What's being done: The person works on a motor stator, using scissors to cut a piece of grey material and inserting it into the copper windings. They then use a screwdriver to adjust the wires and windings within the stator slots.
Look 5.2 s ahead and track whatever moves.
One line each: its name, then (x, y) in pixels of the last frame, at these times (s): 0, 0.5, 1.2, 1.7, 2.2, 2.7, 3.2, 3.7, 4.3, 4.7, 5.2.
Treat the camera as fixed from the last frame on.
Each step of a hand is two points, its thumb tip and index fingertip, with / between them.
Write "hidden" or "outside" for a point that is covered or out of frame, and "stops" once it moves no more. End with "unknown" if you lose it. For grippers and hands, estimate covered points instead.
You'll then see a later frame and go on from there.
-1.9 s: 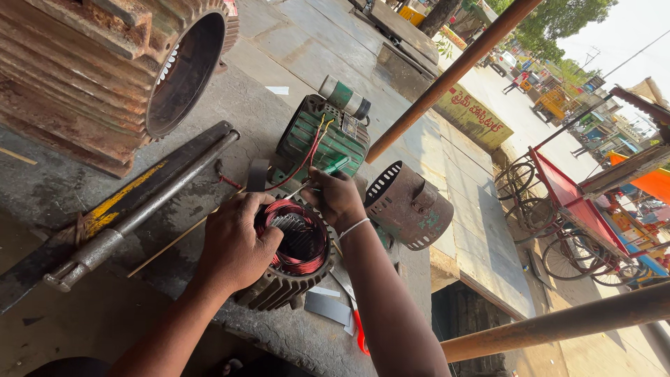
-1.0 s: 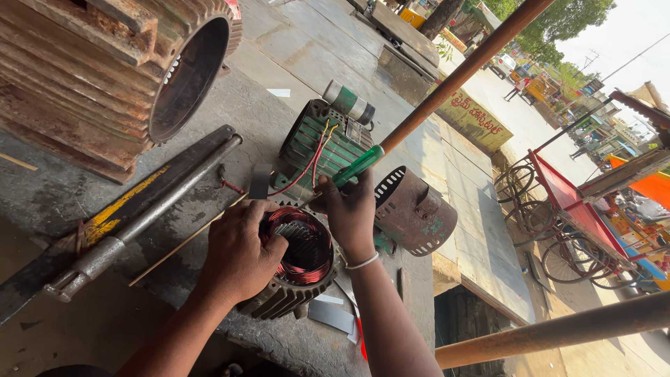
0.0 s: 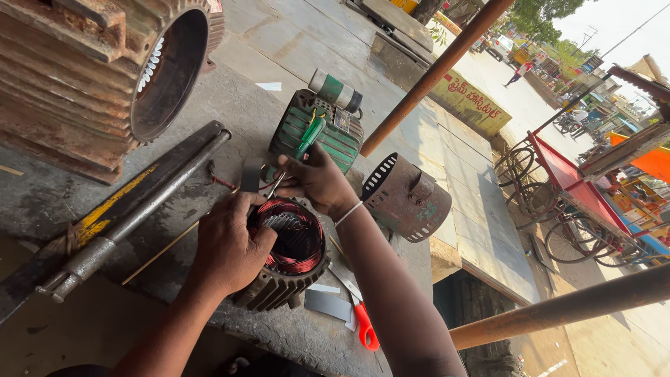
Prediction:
small finned stator with copper windings: (281, 254) (272, 263) (278, 253) (275, 252) (276, 256) (274, 257) (273, 261) (274, 257) (275, 252) (275, 258) (271, 277)
green-handled screwdriver: (296, 157) (266, 195) (280, 150) (304, 153) (313, 166) (317, 174) (280, 174) (305, 168) (295, 164) (262, 182) (236, 237)
left hand: (266, 224)/(259, 203) (264, 229)/(253, 210) (264, 229)/(258, 196) (266, 228)/(263, 202) (264, 229)/(262, 204) (263, 227)/(261, 204) (263, 227)/(263, 207) (265, 224)/(261, 205) (264, 222)/(258, 201) (265, 224)/(252, 206) (271, 231)/(242, 181)
right hand: (286, 159)/(292, 149) (255, 197)/(263, 170) (267, 160)/(276, 139) (290, 159)/(299, 136) (294, 169)/(312, 155) (296, 166)/(315, 156) (274, 172)/(296, 145) (291, 161)/(298, 158) (273, 173)/(289, 156) (255, 199)/(257, 176) (257, 237)/(236, 216)

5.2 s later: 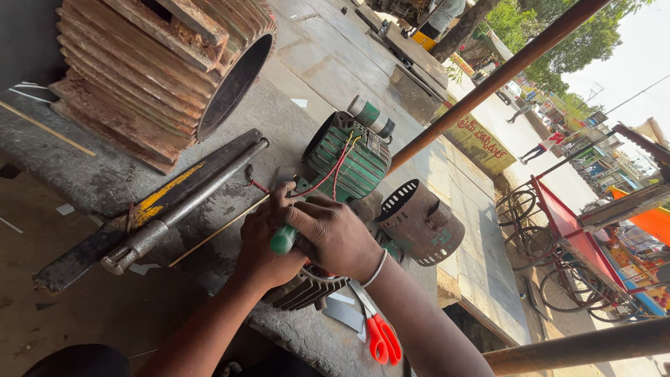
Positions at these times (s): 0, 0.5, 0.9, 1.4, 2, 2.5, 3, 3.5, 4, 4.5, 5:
small finned stator with copper windings: (307, 274) (313, 253) (318, 251) (317, 247) (309, 245) (325, 242) (327, 240) (320, 237) (336, 234) (313, 245) (317, 258)
green-handled screwdriver: (285, 232) (423, 295) (412, 266) (382, 224) (379, 263) (413, 268) (390, 268) (367, 231) (485, 250) (388, 243) hidden
left hand: (309, 232)/(291, 182) (316, 220)/(308, 198) (311, 222)/(312, 199) (311, 216)/(309, 194) (283, 192)/(280, 196) (329, 293)/(330, 242) (330, 293)/(336, 247) (329, 290)/(331, 243) (327, 252)/(326, 215) (276, 209)/(283, 203) (292, 214)/(292, 206)
right hand: (301, 235)/(289, 213) (399, 283)/(418, 274) (389, 270)/(403, 258) (361, 241)/(374, 231) (369, 242)/(378, 240) (394, 265)/(398, 263) (370, 261)/(375, 261) (345, 244)/(352, 241) (450, 248)/(451, 238) (377, 232)/(382, 229) (363, 264)/(364, 240)

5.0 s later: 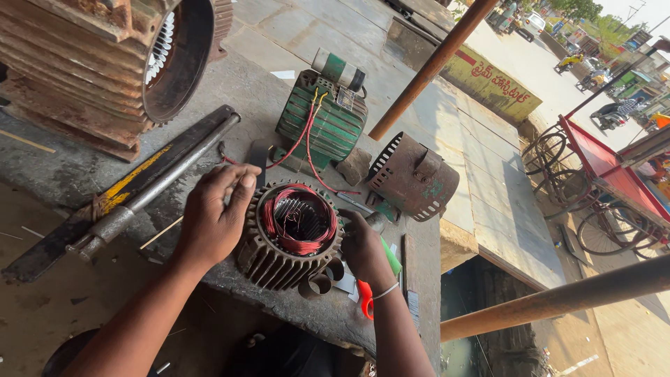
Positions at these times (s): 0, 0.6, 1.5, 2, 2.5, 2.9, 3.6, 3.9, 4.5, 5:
small finned stator with copper windings: (291, 235) (322, 237) (304, 228) (319, 219) (291, 219) stops
left hand: (247, 191)/(251, 184) (284, 229)/(288, 215) (293, 240)/(305, 229) (306, 210)/(329, 185) (239, 183)/(255, 159) (267, 160)/(266, 155) (295, 182)/(291, 179) (298, 180)/(294, 176) (289, 154)/(286, 155) (269, 175)/(269, 164)
right hand: (347, 235)/(345, 211) (371, 213)/(363, 193) (347, 264)/(352, 252) (353, 254)/(361, 239) (331, 217)/(329, 197) (356, 243)/(355, 237) (310, 182)/(303, 176) (310, 180)/(302, 175) (305, 181)/(299, 176) (305, 181)/(310, 147)

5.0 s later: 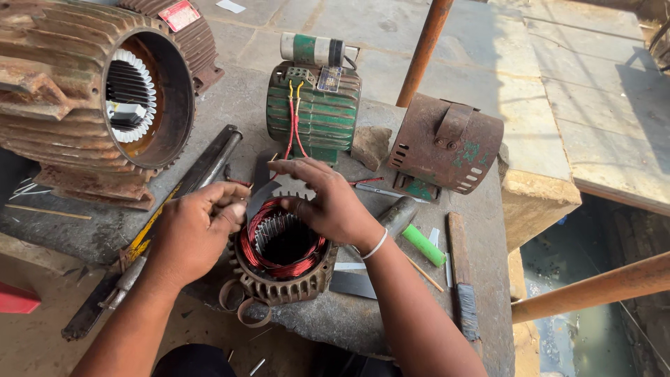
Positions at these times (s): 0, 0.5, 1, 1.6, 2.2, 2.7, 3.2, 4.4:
grey insulation strip: (262, 196) (322, 149) (325, 166) (321, 171) (317, 169) (321, 161) (348, 193) (300, 198)
left hand: (247, 205)/(249, 191) (251, 207)/(251, 202) (255, 208)/(254, 205) (253, 204)/(250, 203) (253, 204)/(248, 198) (262, 220)/(260, 206) (226, 189)/(238, 176) (273, 204)/(276, 196)
right hand: (284, 203)/(277, 163) (336, 146)/(334, 142) (339, 167)/(336, 164) (334, 169)/(330, 166) (333, 170)/(329, 167) (331, 170)/(330, 169) (359, 205)/(352, 199) (315, 192)/(307, 186)

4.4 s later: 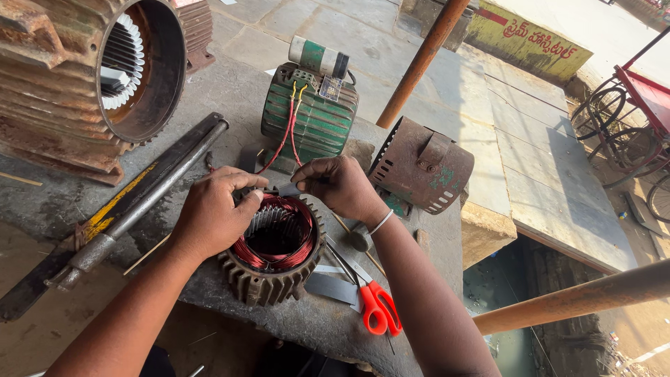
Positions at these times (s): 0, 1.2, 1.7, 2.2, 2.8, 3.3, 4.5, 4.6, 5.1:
grey insulation strip: (286, 191) (272, 190) (269, 185) (268, 184) (278, 183) (281, 187) hidden hidden hidden
left hand: (260, 192)/(263, 185) (258, 193)/(264, 178) (256, 188)/(271, 174) (257, 185)/(266, 173) (261, 181)/(270, 175) (271, 188)/(274, 183) (290, 185)/(293, 181) (291, 182)/(291, 180) (278, 189)/(285, 187)
right hand: (301, 187)/(294, 181) (288, 188)/(283, 184) (281, 186)/(276, 183) (283, 187)/(276, 183) (290, 183)/(290, 179) (290, 192)/(293, 187) (299, 198)/(304, 194) stops

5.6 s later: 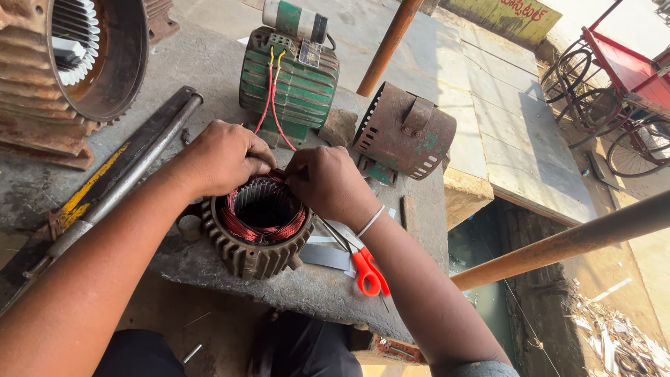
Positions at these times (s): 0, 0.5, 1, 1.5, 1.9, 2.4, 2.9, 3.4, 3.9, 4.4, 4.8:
small finned stator with copper windings: (258, 223) (258, 223) (258, 223) (258, 223) (258, 223) (258, 223) (258, 223) (258, 223) (258, 223) (258, 215) (255, 209)
left hand: (265, 168)/(272, 161) (277, 173)/(284, 165) (278, 172)/(288, 167) (371, 145)/(367, 122) (383, 121)/(376, 101) (336, 105)/(335, 64) (245, 180)/(269, 164) (253, 132)/(248, 128) (241, 119)/(250, 90) (218, 152)/(236, 147) (146, 206)/(164, 184)
right hand: (291, 181)/(290, 175) (290, 183)/(293, 181) (293, 187)/(294, 181) (349, 176)/(343, 172) (346, 178)/(341, 174) (352, 179)/(345, 176) (349, 178)/(344, 174) (351, 176)/(345, 173) (352, 178)/(348, 174) (309, 183)/(331, 152) (327, 153)/(330, 128)

